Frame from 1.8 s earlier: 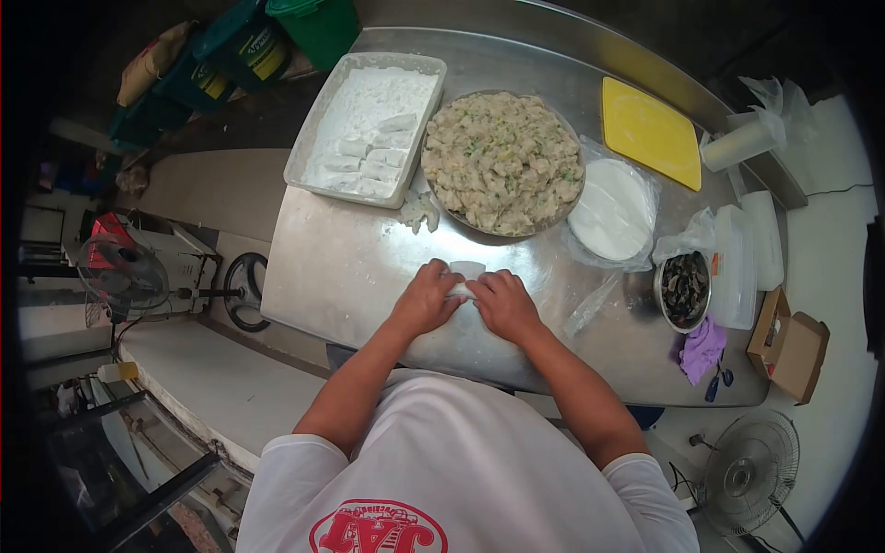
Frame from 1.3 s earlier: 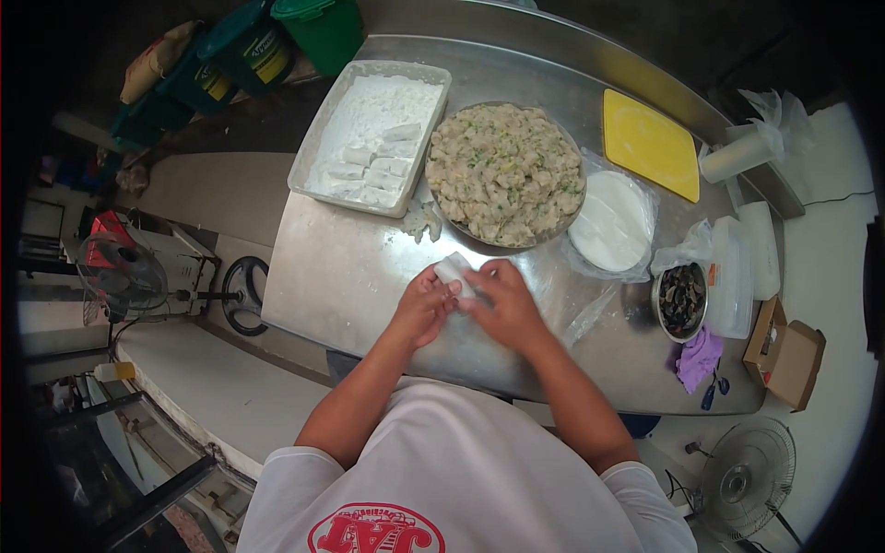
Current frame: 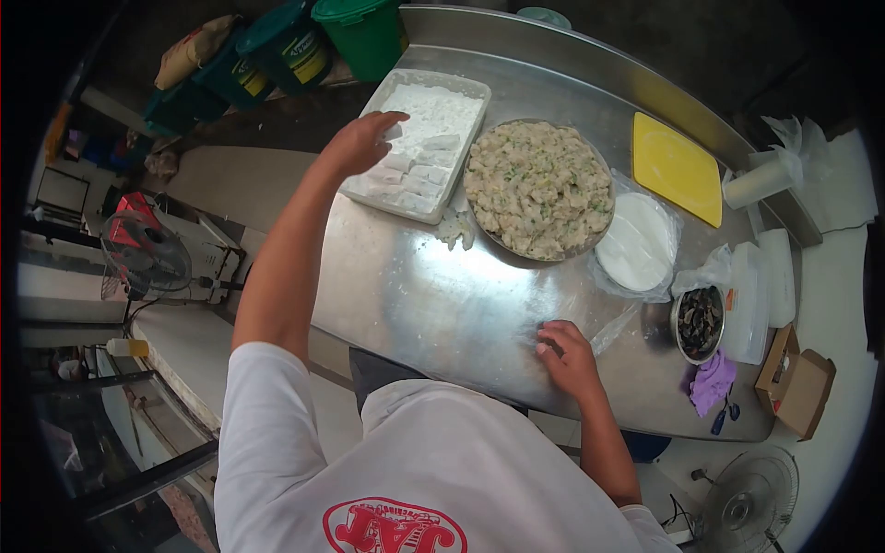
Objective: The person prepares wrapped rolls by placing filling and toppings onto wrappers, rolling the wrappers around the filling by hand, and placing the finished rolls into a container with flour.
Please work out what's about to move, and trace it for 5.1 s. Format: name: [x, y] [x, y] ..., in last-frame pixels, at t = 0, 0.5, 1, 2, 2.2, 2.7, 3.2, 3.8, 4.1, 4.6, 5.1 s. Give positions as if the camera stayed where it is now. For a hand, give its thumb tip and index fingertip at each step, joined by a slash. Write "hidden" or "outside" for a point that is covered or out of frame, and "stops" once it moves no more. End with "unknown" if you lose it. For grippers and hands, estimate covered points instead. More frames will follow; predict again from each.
thin white wrapper: hidden hidden [637, 241] [513, 302] [509, 296] stops
left hand: [390, 145]/[404, 114] [555, 170]/[554, 156] [626, 264]/[631, 254] [494, 347]/[503, 339] [490, 335]/[497, 316] [487, 324]/[489, 304] [506, 330]/[505, 324] unknown
right hand: [540, 349]/[541, 335] [583, 359]/[583, 352] [595, 396]/[597, 388] [520, 360]/[533, 330] [520, 347]/[530, 315] [524, 336]/[530, 314] [525, 331]/[529, 316] [534, 259]/[528, 227] [540, 266]/[538, 232] [544, 257]/[542, 238] [554, 261]/[553, 248]

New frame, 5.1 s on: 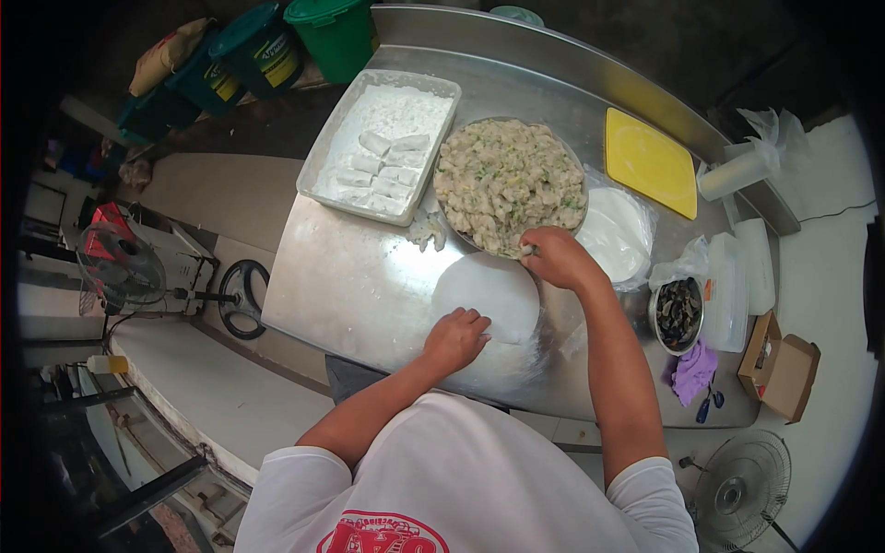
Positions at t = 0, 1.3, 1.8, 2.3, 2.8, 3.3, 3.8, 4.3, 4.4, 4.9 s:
portion of meat filling: [528, 249] [477, 322] [479, 328] [479, 330] [479, 332] [483, 328] [480, 327] [480, 326] [474, 329] [482, 326]
left hand: [487, 338]/[485, 327] [474, 339]/[474, 303] [474, 336]/[482, 316] [477, 338]/[482, 319] [475, 340]/[481, 322] [476, 337]/[480, 316] [474, 340]/[476, 303] [472, 341]/[479, 306] [469, 339]/[477, 303] [464, 328]/[467, 311]
right hand: [528, 259]/[526, 246] [486, 335]/[481, 311] [489, 335]/[487, 321] [490, 336]/[487, 323] [490, 337]/[488, 325] [528, 273]/[531, 247] [526, 263]/[516, 253] [501, 324]/[494, 316] [484, 333]/[478, 325] [494, 330]/[488, 316]

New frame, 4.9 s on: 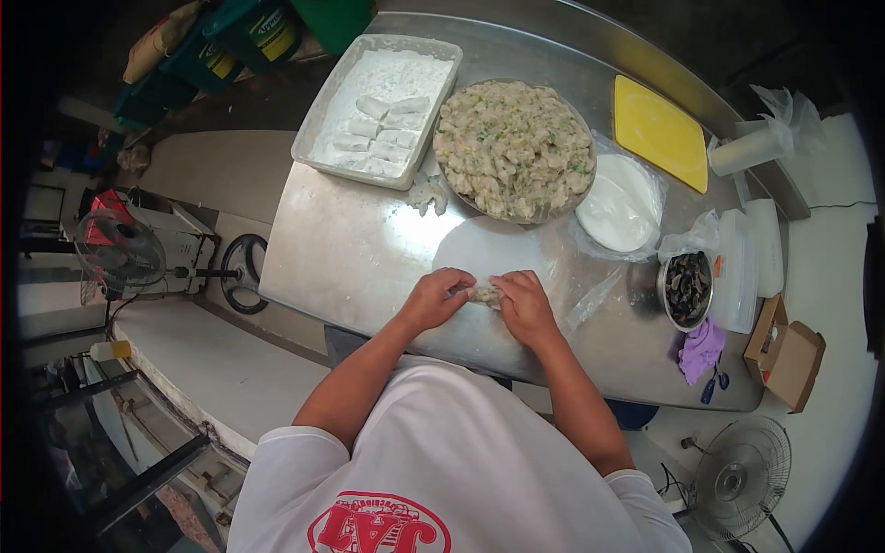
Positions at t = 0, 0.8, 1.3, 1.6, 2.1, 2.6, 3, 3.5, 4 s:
dark topping slice: hidden hidden hidden hidden hidden [685, 275] [503, 289] [496, 290] [488, 291]
left hand: [466, 295]/[469, 278] [468, 297]/[475, 275] [481, 298]/[479, 289] [481, 302]/[481, 288] [477, 296]/[477, 273] [478, 297]/[476, 271] [486, 312]/[486, 272] [477, 306]/[486, 285] [444, 283]/[434, 268]
right hand: [497, 297]/[491, 282] [486, 297]/[482, 289] [524, 271]/[530, 242] [528, 256]/[528, 231] [673, 285]/[680, 286] [676, 275]/[683, 275] [497, 292]/[502, 280] [489, 309]/[492, 291] [492, 307]/[496, 289]

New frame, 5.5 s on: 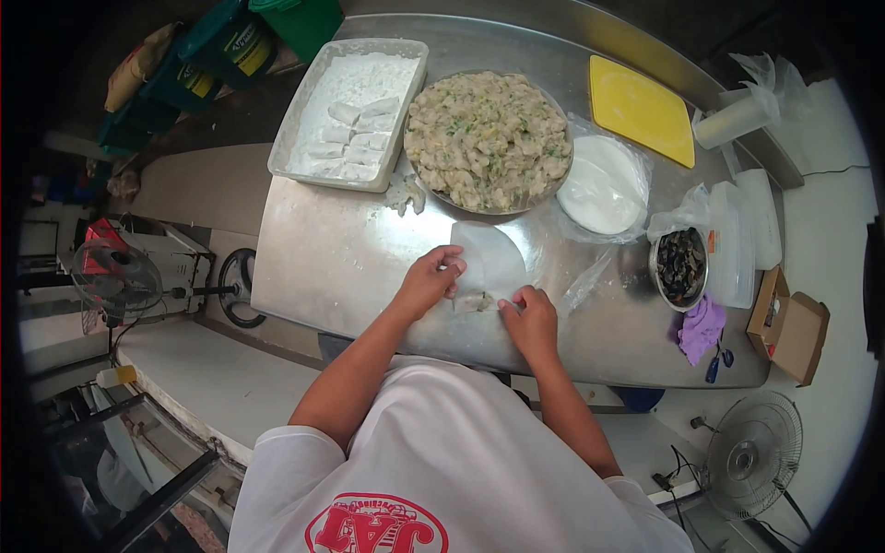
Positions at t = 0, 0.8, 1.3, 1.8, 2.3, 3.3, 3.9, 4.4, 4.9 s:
thin white wrapper: [485, 267] [473, 265] [469, 267] [470, 269] [475, 262] [474, 257] [465, 263] [447, 254] [445, 250]
left hand: [463, 268]/[461, 253] [474, 276]/[469, 254] [461, 284]/[453, 258] [461, 304]/[468, 282] [463, 281]/[465, 274] [469, 276]/[471, 258] [457, 285]/[460, 261] [448, 259]/[448, 239] [438, 251]/[439, 224]
right hand: [507, 306]/[519, 299] [482, 298]/[486, 285] [476, 304]/[473, 293] [470, 308]/[471, 288] [475, 292]/[475, 278] [479, 266]/[478, 260] [475, 281]/[470, 261] [454, 276]/[457, 248] [490, 186]/[501, 161]

